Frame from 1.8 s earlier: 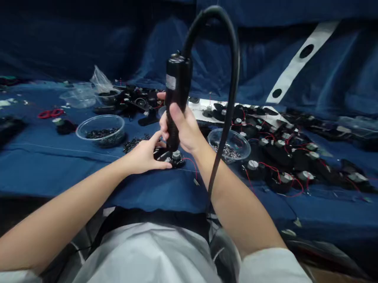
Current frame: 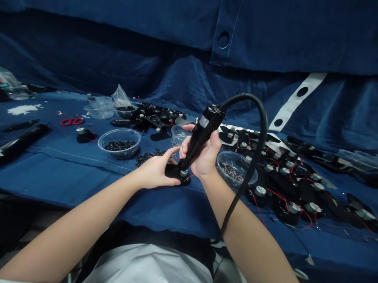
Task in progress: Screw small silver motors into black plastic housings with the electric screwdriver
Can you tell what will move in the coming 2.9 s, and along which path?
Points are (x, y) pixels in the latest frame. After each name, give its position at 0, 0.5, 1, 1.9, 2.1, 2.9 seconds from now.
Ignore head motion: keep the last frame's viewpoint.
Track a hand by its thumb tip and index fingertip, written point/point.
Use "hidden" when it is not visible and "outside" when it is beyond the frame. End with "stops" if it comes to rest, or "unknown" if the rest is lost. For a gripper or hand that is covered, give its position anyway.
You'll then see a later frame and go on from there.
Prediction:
black corded electric screwdriver: (201, 137) (211, 134) (207, 134) (200, 135) (204, 134) (276, 170)
left hand: (180, 183)/(182, 148) (181, 184)/(179, 145) (182, 184)/(181, 165) (183, 184)/(181, 168) (183, 184)/(182, 167) (177, 181)/(183, 175)
right hand: (218, 128)/(185, 128) (235, 126)/(192, 129) (228, 127)/(187, 129) (218, 130)/(185, 137) (221, 128)/(185, 131) (332, 188)/(251, 149)

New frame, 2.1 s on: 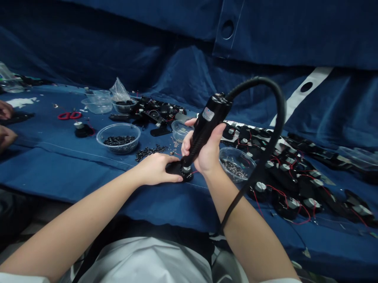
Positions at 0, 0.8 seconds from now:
black corded electric screwdriver: (206, 128) (280, 166)
right hand: (224, 123)/(187, 126) (338, 184)/(254, 144)

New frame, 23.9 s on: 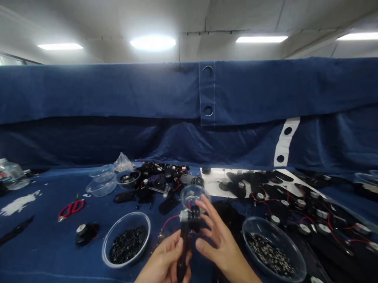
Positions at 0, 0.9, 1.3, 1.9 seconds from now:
black plastic housing with silver motor and red wire: (185, 238) (199, 224) (196, 226) (177, 220)
left hand: (188, 237)/(192, 240) (200, 240)/(195, 229) (188, 218)/(190, 209) (165, 204)/(174, 201)
right hand: (198, 235)/(202, 199) (202, 221)/(197, 206) (207, 213)/(200, 209) outside

